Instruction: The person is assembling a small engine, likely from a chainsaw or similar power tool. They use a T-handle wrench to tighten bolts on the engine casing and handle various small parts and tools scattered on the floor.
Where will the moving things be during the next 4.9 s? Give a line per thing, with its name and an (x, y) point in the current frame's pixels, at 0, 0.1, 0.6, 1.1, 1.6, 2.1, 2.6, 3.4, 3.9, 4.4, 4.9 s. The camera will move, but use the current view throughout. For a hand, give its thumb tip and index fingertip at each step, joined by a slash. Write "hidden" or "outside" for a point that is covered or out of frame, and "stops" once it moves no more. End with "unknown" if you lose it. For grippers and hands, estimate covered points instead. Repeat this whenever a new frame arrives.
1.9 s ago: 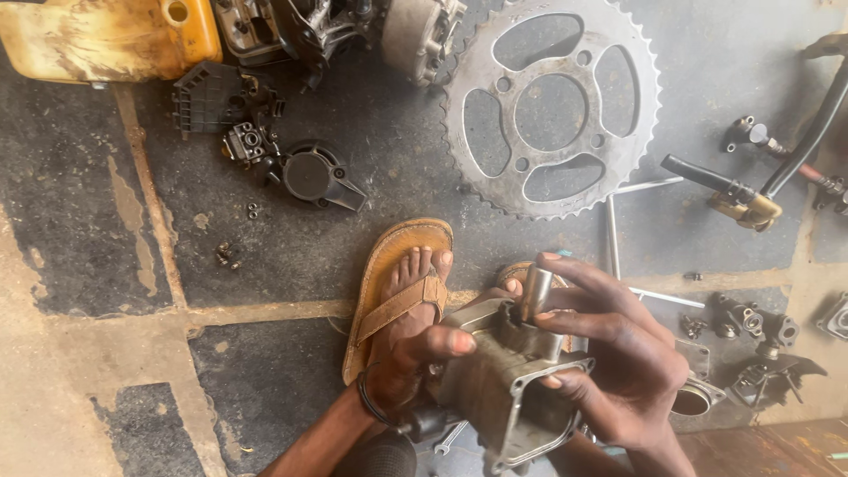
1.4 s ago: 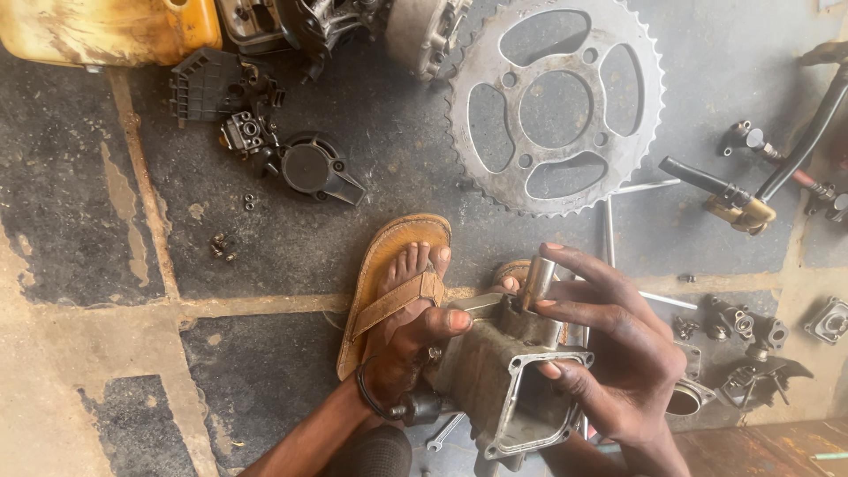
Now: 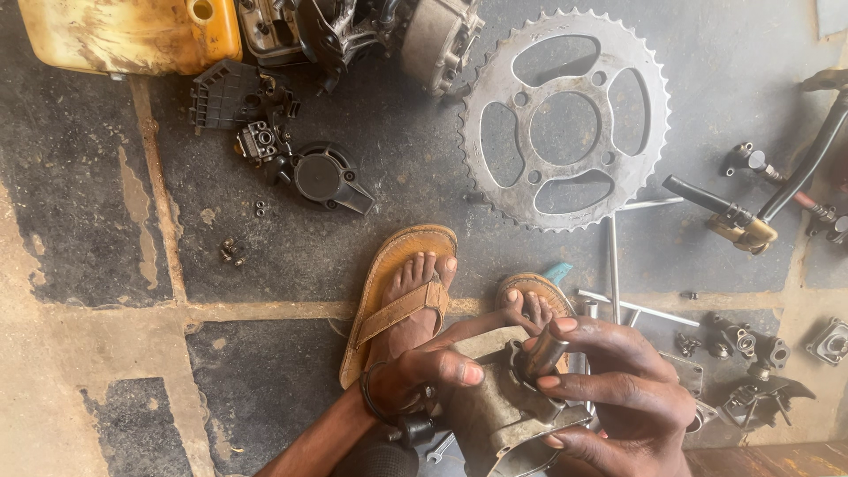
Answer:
metal gearbox housing: (510, 404) (511, 404) (603, 277) (635, 183) (662, 165) (633, 168) (616, 164) (612, 176) (615, 165) (616, 161) (626, 169)
T-handle wrench: (615, 285) (615, 285) (615, 285) (647, 282) (819, 322) outside outside outside outside outside outside
gear with small bearing: hidden hidden hidden hidden (674, 165) (652, 166) (639, 163) (630, 174) (640, 162) (643, 155) (651, 165)
left hand: (461, 372)/(538, 332) (466, 371)/(536, 325) (620, 353)/(602, 210) (654, 248)/(703, 113) (646, 257)/(675, 126) (615, 276)/(616, 157) (605, 248)/(606, 149) (604, 245)/(606, 149) (605, 241)/(611, 150) (608, 237)/(614, 144) (624, 264)/(630, 134)
right hand: (551, 439)/(558, 386) (552, 439)/(558, 384) (696, 319)/(709, 287) (633, 302)/(645, 294) (769, 396)/(757, 376) (804, 447)/outside (809, 435)/outside (787, 439)/outside (790, 446)/outside (801, 451)/outside (760, 426)/(789, 389)

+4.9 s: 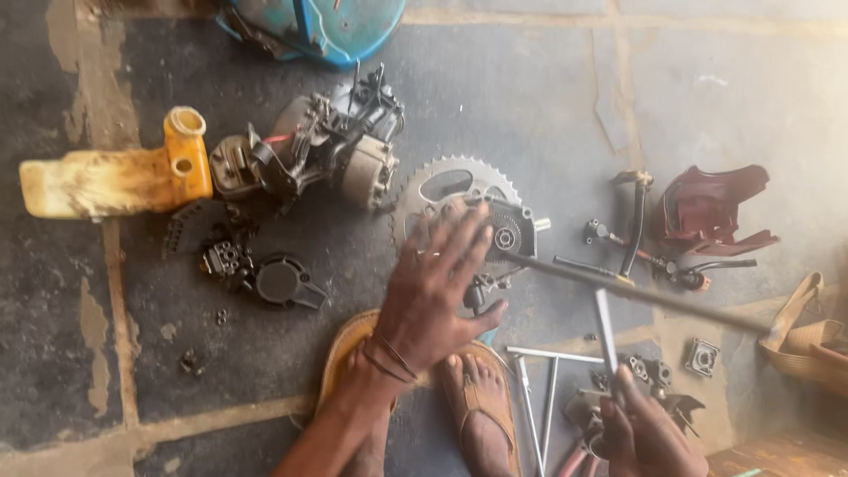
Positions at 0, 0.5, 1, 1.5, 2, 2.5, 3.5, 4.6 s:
T-handle wrench: (629, 291) (620, 334) (726, 364) (729, 333) (739, 355) (703, 375) (738, 349) (646, 322)
left hand: (507, 300)/(491, 221) (524, 318)/(483, 220) (517, 313)/(493, 227) (517, 312)/(484, 236) (520, 297)/(486, 240) (508, 285)/(492, 241) (509, 277)/(483, 251) (516, 277)/(490, 254)
right hand: (617, 399)/(624, 368) (619, 418)/(624, 376) (637, 427)/(644, 391) (625, 417)/(632, 386) (617, 415)/(623, 385) (625, 419)/(632, 388) (644, 427)/(656, 395) (631, 411)/(644, 380)

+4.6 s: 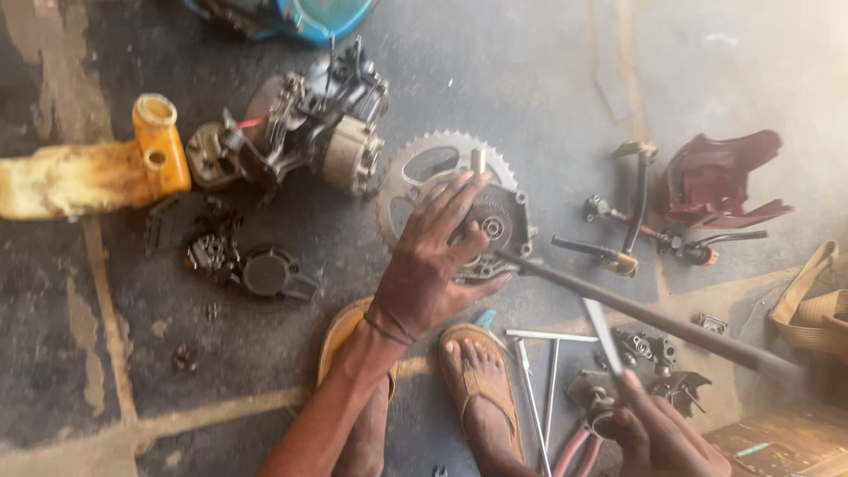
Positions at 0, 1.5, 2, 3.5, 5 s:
metal gearbox housing: (486, 231) (503, 225) (499, 223) (470, 245) (467, 246)
T-handle wrench: (643, 313) (538, 347) (532, 362) stops
left hand: (506, 272)/(478, 249) (500, 242)/(513, 205) (502, 270)/(522, 181) (492, 296)/(482, 176) (489, 296)/(479, 176)
right hand: (629, 404)/(641, 372) (543, 369)/(543, 340) (575, 337)/(571, 290) (531, 240)/(474, 227) (493, 267)/(474, 213)

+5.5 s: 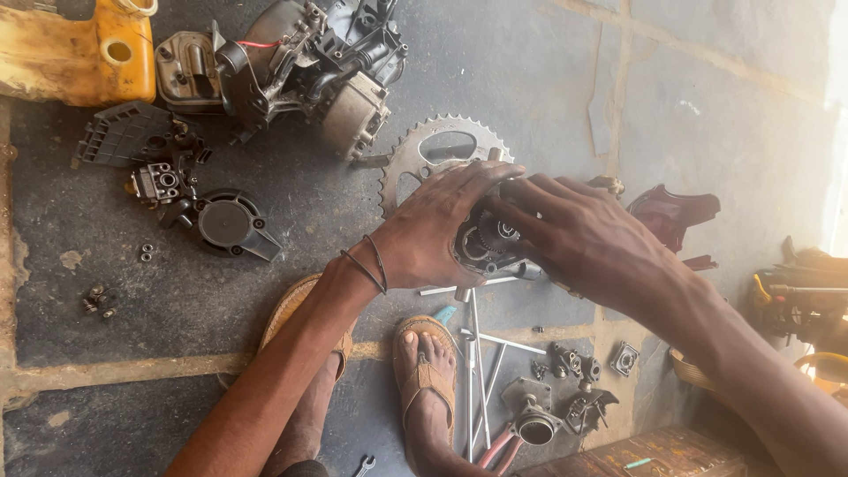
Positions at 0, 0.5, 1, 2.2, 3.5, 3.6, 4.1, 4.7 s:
right hand: (515, 255)/(485, 207) (507, 254)/(494, 215) (517, 251)/(490, 218) (503, 257)/(483, 201) (512, 255)/(494, 211) (521, 250)/(489, 230) (504, 258)/(512, 206) (501, 257)/(505, 201)

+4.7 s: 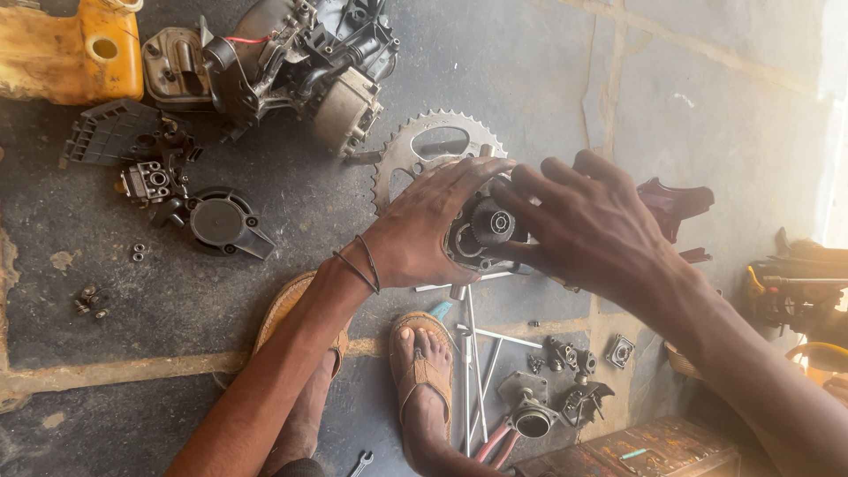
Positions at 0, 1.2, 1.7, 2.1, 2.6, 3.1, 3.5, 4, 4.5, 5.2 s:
right hand: (497, 254)/(501, 197) (500, 254)/(483, 197) (496, 253)/(490, 201) (495, 252)/(496, 201) (489, 248)/(482, 209) (485, 253)/(493, 210) (490, 257)/(498, 204) (501, 248)/(478, 213) (498, 256)/(495, 196) (498, 255)/(488, 209)

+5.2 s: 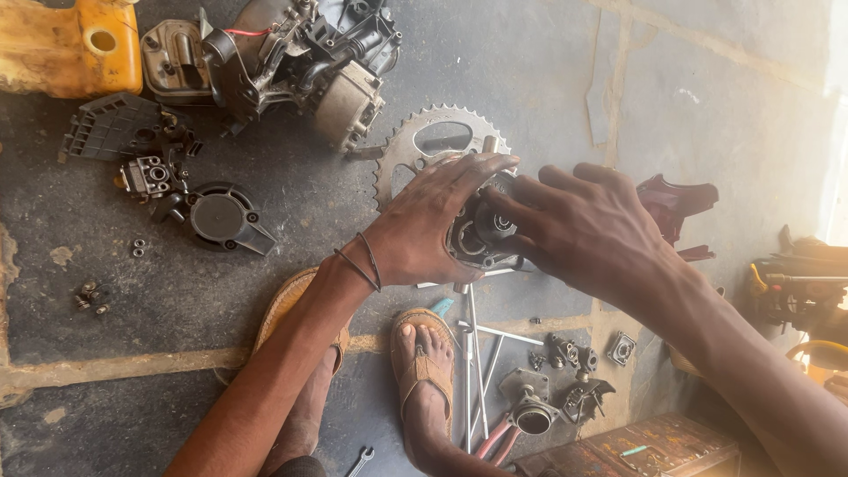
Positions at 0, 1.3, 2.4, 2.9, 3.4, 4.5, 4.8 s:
right hand: (501, 251)/(491, 205) (503, 249)/(489, 209) (493, 256)/(506, 198) (498, 257)/(495, 190) (500, 252)/(488, 202) (503, 249)/(494, 194) (495, 257)/(487, 186)

